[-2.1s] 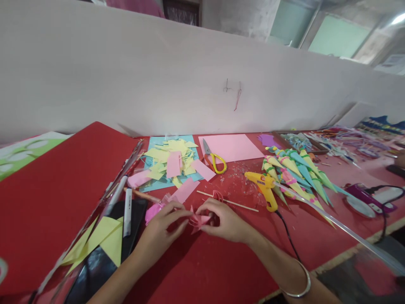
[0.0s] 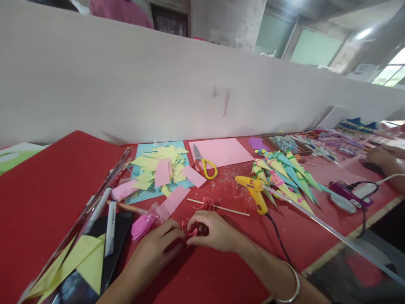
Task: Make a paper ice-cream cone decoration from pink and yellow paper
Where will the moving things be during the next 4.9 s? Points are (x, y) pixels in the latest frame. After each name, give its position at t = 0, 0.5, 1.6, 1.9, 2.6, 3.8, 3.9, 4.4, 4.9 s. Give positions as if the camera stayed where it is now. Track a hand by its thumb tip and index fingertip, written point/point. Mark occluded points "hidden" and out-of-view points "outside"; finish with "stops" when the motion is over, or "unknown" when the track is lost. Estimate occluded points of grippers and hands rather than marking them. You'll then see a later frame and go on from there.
pink curled paper petal cluster: (189, 230) (188, 229) (180, 222) (169, 213) (180, 194) (184, 197) stops
yellow hot glue gun: (253, 187) (253, 187) (256, 178) (250, 173) (233, 185) (227, 194) stops
left hand: (182, 240)/(187, 243) (178, 237)/(183, 241) (162, 242)/(176, 236) (156, 237)/(167, 231) (163, 205)/(174, 206) (171, 212)/(181, 212) (171, 211)/(181, 212) (173, 212)/(182, 212) (174, 209)/(181, 211)
right hand: (187, 246)/(189, 237) (221, 237)/(221, 234) (258, 191)/(255, 185) (252, 186)/(251, 187) (226, 199)/(233, 196) (228, 208)/(227, 208) (227, 208)/(227, 209) (228, 210)/(227, 210) (230, 210)/(230, 210)

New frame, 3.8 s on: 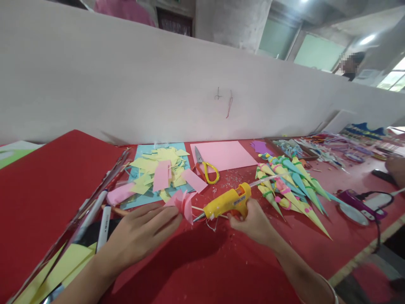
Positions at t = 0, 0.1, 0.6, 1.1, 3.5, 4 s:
pink curled paper petal cluster: (183, 205) (183, 206) (184, 205) (185, 206) (185, 226) (179, 235)
left hand: (168, 222)/(180, 221) (169, 221)/(179, 221) (170, 222)/(180, 222) (172, 220)/(180, 221) (174, 228)/(177, 237) (169, 239)/(176, 247)

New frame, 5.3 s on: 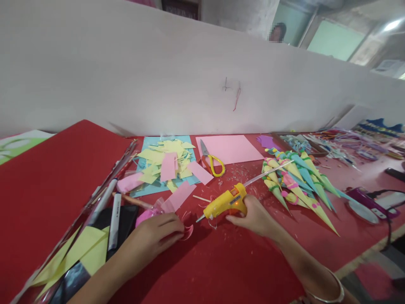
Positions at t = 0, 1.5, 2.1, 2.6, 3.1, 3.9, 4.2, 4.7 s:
yellow hot glue gun: (228, 202) (224, 212) (226, 210) (226, 211) (228, 212) (227, 212) stops
right hand: (229, 215)/(231, 208) (227, 224)/(228, 216) (227, 222)/(228, 214) (229, 223)/(229, 218) (235, 222)/(235, 223) (239, 220)/(237, 222) (239, 220)/(236, 221) (232, 220)/(229, 217)

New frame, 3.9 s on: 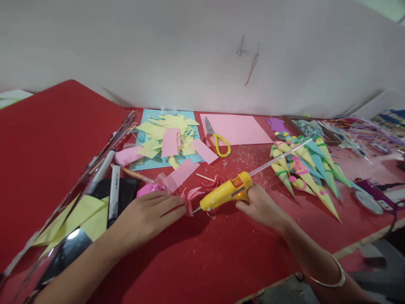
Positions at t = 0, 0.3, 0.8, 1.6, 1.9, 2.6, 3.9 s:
left hand: (177, 211)/(186, 213) (176, 212)/(186, 213) (171, 218)/(185, 216) (166, 218)/(184, 216) (168, 217)/(184, 216) (169, 219)/(185, 219) (164, 220)/(185, 218)
right hand: (241, 201)/(239, 202) (241, 200)/(237, 201) (234, 200)/(231, 197) (237, 198)/(233, 199) (239, 198)/(233, 198) (231, 199)/(228, 194) (237, 199)/(238, 202)

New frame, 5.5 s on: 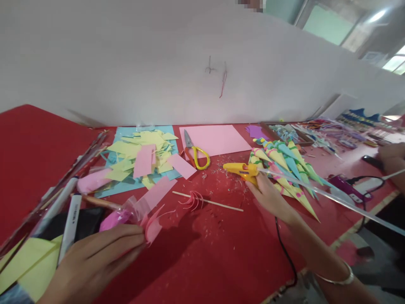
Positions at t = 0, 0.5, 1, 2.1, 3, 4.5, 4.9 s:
pink curled paper petal cluster: (152, 225) (161, 232) (163, 230) (180, 236) (178, 236) (178, 234) (178, 232)
pink curled paper petal cluster: (193, 201) (193, 201) (193, 201) (190, 246) (185, 247) (182, 246) (183, 241)
left hand: (124, 246)/(148, 238) (147, 245)/(155, 247) (151, 243)/(159, 244) (169, 245)/(174, 250) (171, 246)/(174, 253) (167, 242)/(176, 239) (170, 245)/(173, 241)
right hand: (249, 181)/(246, 173) (253, 193)/(254, 183) (221, 206)/(221, 205) (191, 234)/(195, 236) (190, 237)/(193, 240) (188, 237)/(188, 239) (191, 233)/(194, 239)

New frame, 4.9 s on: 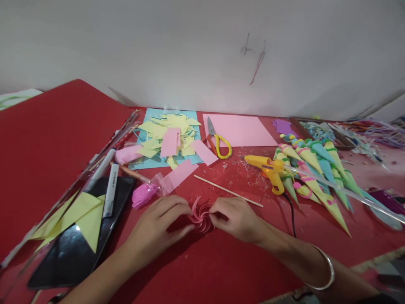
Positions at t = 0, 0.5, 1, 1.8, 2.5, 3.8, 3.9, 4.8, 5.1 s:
pink curled paper petal cluster: (198, 210) (198, 213) (197, 211) (198, 215) (199, 219) (199, 218) (199, 219) (198, 212) (197, 214)
pink curled paper petal cluster: (205, 220) (206, 218) (203, 218) (202, 223) (204, 226) (204, 227) (204, 227) (201, 226) (200, 227)
left hand: (190, 220)/(193, 217) (190, 223)/(192, 224) (190, 223)/(193, 229) (191, 223)/(193, 226) (192, 227)/(195, 230) (192, 227)/(194, 231) (192, 226)/(194, 231) (194, 218)/(192, 222) (196, 222)/(190, 229)
right hand: (210, 214)/(212, 220) (212, 218)/(213, 225) (207, 222)/(206, 225) (208, 224)/(202, 226) (206, 227)/(207, 230) (206, 225)/(208, 230) (205, 226)/(206, 230) (205, 222)/(200, 219) (204, 221)/(200, 220)

